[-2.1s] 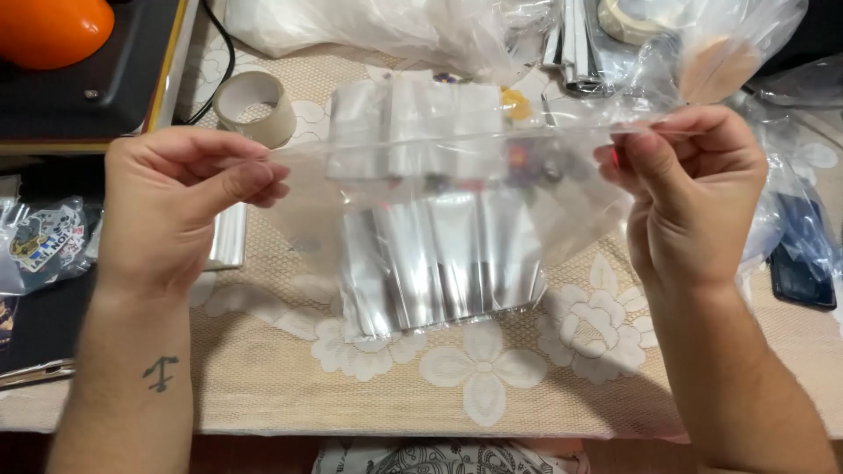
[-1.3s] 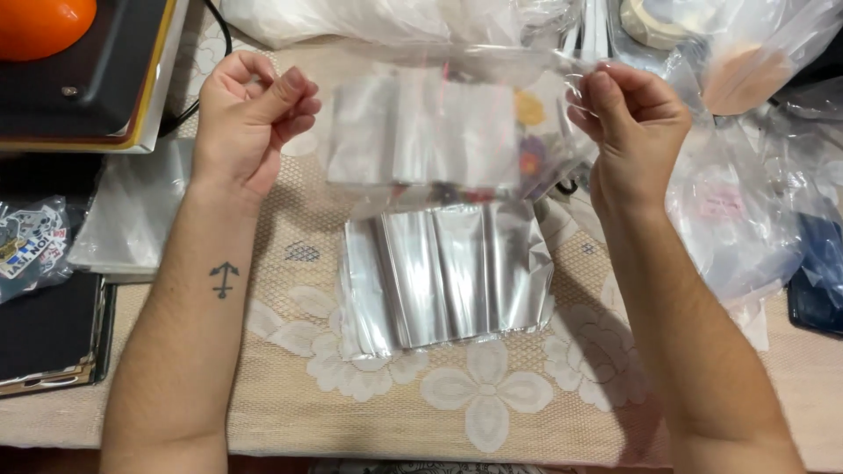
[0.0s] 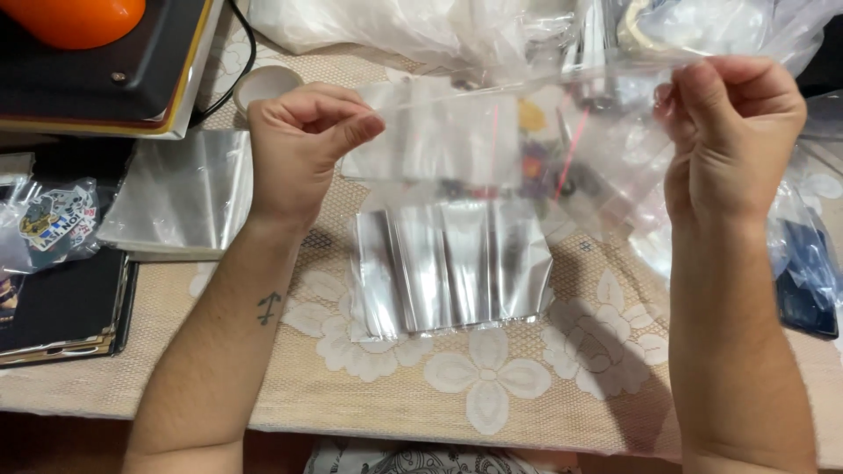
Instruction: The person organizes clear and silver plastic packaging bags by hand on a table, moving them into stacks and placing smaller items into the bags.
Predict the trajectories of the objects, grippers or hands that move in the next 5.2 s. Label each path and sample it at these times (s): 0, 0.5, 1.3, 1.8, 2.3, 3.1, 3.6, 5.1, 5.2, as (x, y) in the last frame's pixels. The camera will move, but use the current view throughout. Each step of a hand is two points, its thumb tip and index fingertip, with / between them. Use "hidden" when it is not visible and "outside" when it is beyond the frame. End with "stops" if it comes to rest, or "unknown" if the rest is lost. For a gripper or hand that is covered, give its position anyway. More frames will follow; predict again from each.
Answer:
clear plastic bag: (527, 151) (464, 129) (439, 132) (437, 130) (437, 130) (437, 130) hidden hidden hidden
clear plastic bag: hidden hidden (457, 270) (457, 270) (459, 258) (465, 213) (469, 162) (437, 129) (431, 126)
left hand: (384, 119)/(370, 115) (339, 46)/(343, 55) (341, 98)/(349, 64) (407, 254)/(398, 218) (418, 232)/(409, 201) (381, 184)/(389, 164) (358, 132)/(345, 99) (395, 110)/(380, 80) (422, 199)/(403, 180)
right hand: (684, 59)/(704, 75) (604, 79)/(623, 72) (517, 105)/(524, 74) (516, 243)/(516, 204) (519, 202)/(517, 192) (572, 122)/(560, 120) (598, 111)/(601, 102) (486, 113)/(499, 83) (493, 169)/(492, 156)

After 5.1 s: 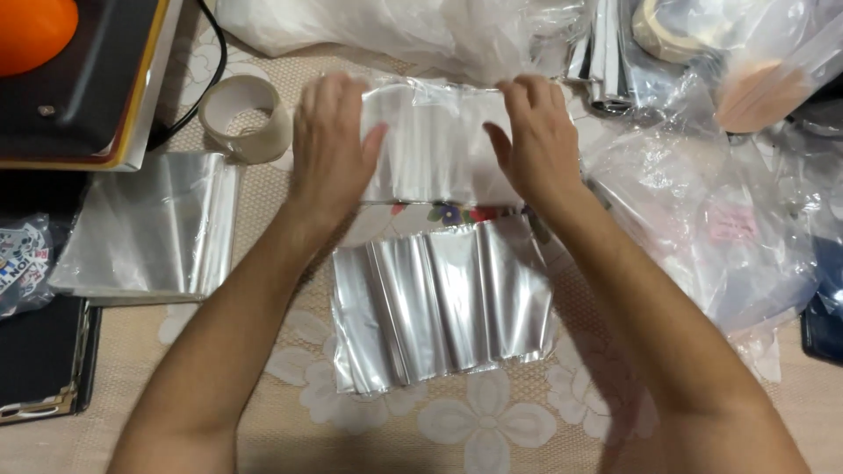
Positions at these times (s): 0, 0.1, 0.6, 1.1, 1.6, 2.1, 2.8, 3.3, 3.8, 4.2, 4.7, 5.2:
clear plastic bag: (448, 303) (448, 303) (448, 303) (451, 303) (459, 304) (446, 168) (427, 144) (427, 144) (427, 144) hidden hidden hidden
clear plastic bag: hidden hidden hidden hidden hidden hidden (443, 303) (450, 301) (450, 290) (434, 155) (430, 139) (426, 147)
left hand: (384, 124)/(367, 90) (416, 226)/(395, 203) (389, 265)/(384, 237) (493, 258)/(495, 220) (502, 227)/(495, 223) (343, 173)/(350, 167) (410, 162)/(396, 166) (409, 283)/(404, 241) (436, 250)/(441, 227) (332, 147)/(340, 149) (378, 104)/(341, 49) (451, 285)/(450, 246)
right hand: (487, 122)/(502, 89) (495, 188)/(494, 173) (511, 240)/(518, 227) (513, 226)/(512, 215) (525, 219)/(528, 207) (549, 99)/(553, 109) (496, 136)/(500, 121) (500, 233)/(501, 224) (520, 213)/(535, 213) (535, 99)/(527, 112) (500, 104)/(522, 76) (500, 246)/(505, 234)

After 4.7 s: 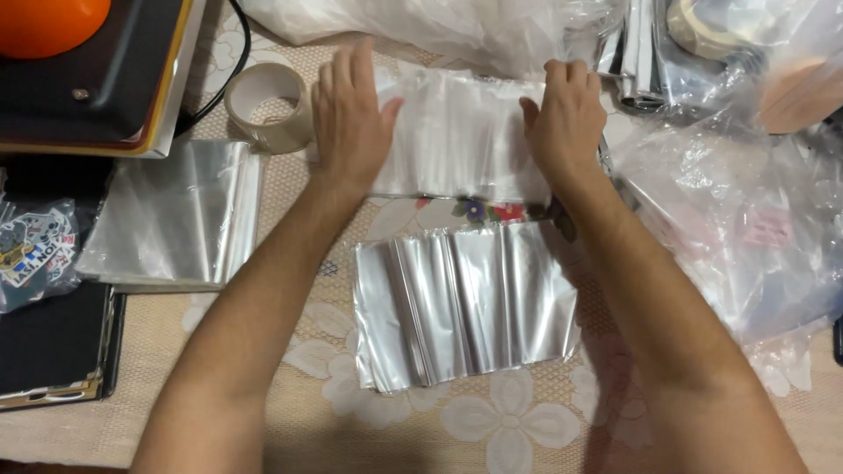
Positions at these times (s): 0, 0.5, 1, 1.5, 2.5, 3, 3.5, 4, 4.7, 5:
clear plastic bag: (466, 303) (466, 303) (481, 311) (463, 146) (464, 145) (464, 145) hidden hidden hidden hidden
clear plastic bag: hidden hidden hidden (466, 303) (477, 298) (497, 246) (454, 136) (454, 143) hidden hidden
left hand: (402, 98)/(368, 40) (474, 284)/(473, 244) (477, 265)/(479, 239) (367, 98)/(361, 89) (509, 263)/(517, 230) (413, 223)/(412, 206) (376, 82)/(371, 93) (488, 236)/(476, 217) (509, 64)/(484, 85) (478, 72)/(459, 78)
right hand: (526, 100)/(550, 71) (524, 245)/(529, 233) (536, 238)/(535, 233) (546, 76)/(555, 70) (534, 235)/(537, 228) (604, 163)/(609, 170) (535, 82)/(543, 80) (487, 364)/(487, 310) (473, 209)/(468, 196) (464, 211)/(463, 170)

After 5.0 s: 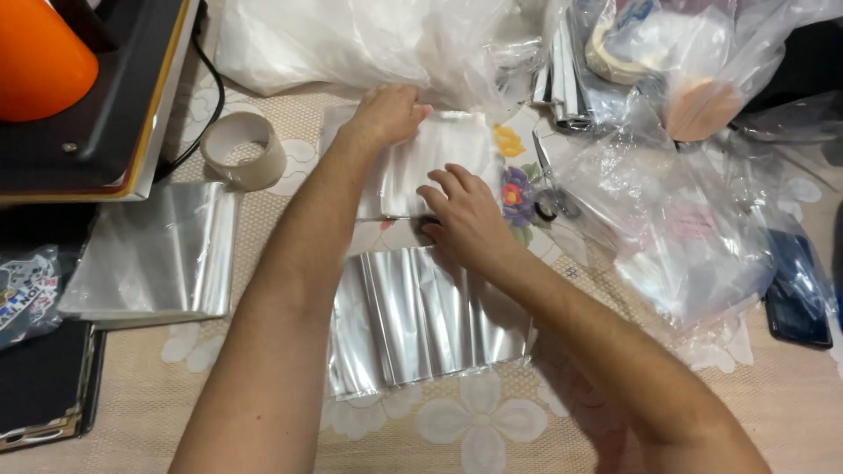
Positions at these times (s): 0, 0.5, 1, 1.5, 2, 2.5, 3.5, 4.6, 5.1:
stack of clear plastic bags: (414, 163) (410, 171) (409, 176) (416, 184) stops
crinkled clear bag with red strip: hidden hidden hidden (764, 242) (763, 268) (814, 306) (541, 383) (589, 332) (598, 347)
left hand: (429, 105)/(414, 112) (441, 123)/(422, 122) (445, 130)/(418, 125) (477, 177)/(468, 120) (534, 402)/(545, 358) (639, 342)/(596, 236) (558, 314)/(562, 275) (459, 323)/(468, 337) (491, 384)/(493, 284)
right hand: (426, 227)/(421, 190) (425, 219)/(424, 205) (421, 225)/(420, 205) (459, 296)/(462, 276) (711, 238)/(760, 210) (831, 294)/(786, 294) (558, 330)/(530, 314) (714, 280)/(695, 293) (713, 331)/(736, 300)

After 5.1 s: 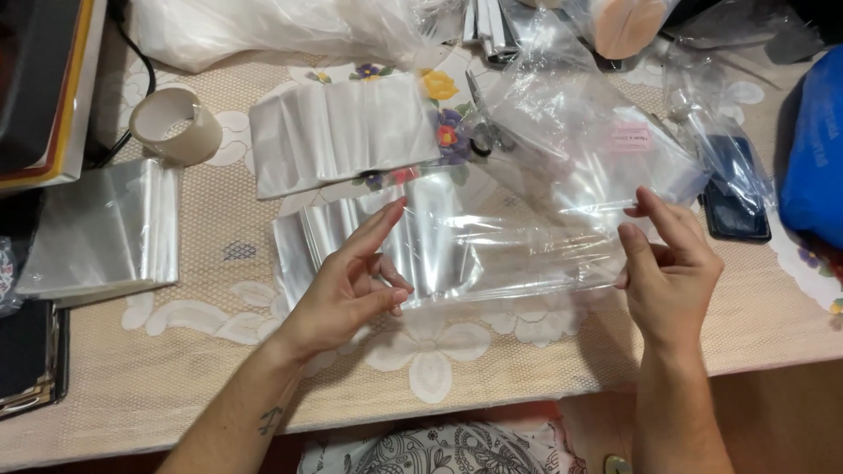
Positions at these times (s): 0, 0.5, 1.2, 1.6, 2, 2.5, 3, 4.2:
stack of clear plastic bags: (344, 134) (344, 134) (358, 134) (348, 131) (349, 127) (355, 113) (302, 127) (305, 129)
crinkled clear bag with red strip: (507, 250) (615, 265) (623, 271) stops
left hand: (410, 297)/(401, 203) (511, 258)/(528, 195) (375, 94)/(363, 80) (365, 88)/(358, 78) (353, 79)/(348, 67) (345, 82)/(343, 63) (311, 85)/(314, 74) (295, 67)/(308, 62)
right hand: (626, 225)/(643, 191) (663, 273)/(699, 253) (356, 167)/(367, 177) (386, 144)/(394, 159) (350, 108)/(388, 124) (353, 120)/(388, 132) (331, 157)/(319, 116) (320, 108)/(329, 103)

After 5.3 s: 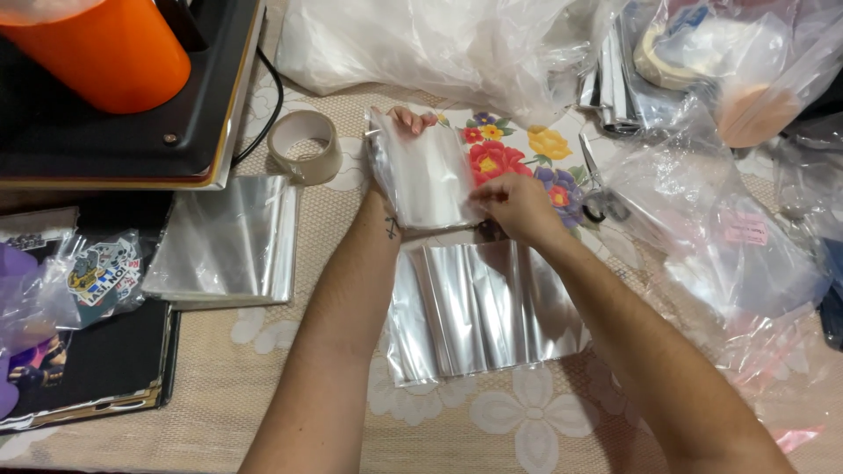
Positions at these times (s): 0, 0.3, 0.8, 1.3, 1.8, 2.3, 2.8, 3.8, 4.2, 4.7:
stack of clear plastic bags: (424, 171) (423, 170) (420, 170) (465, 143) (550, 165) (558, 218) (561, 221) (573, 241) (521, 217) (486, 108)
left hand: (429, 103)/(448, 109) (430, 93)/(454, 105) (425, 76)/(460, 98) (479, 84)/(520, 116) (505, 79)/(573, 145) (542, 165)/(551, 177) (591, 229)/(568, 203) (581, 234)/(555, 230) (516, 214)/(489, 205) (463, 160)/(444, 119)
right hand: (483, 204)/(471, 195) (466, 178)/(468, 176) (448, 169)/(461, 176) (493, 160)/(485, 166) (574, 198)/(560, 187) (595, 233)/(594, 235) (590, 233)/(551, 226) (592, 237)/(585, 231) (527, 208)/(541, 196) (475, 150)/(500, 129)

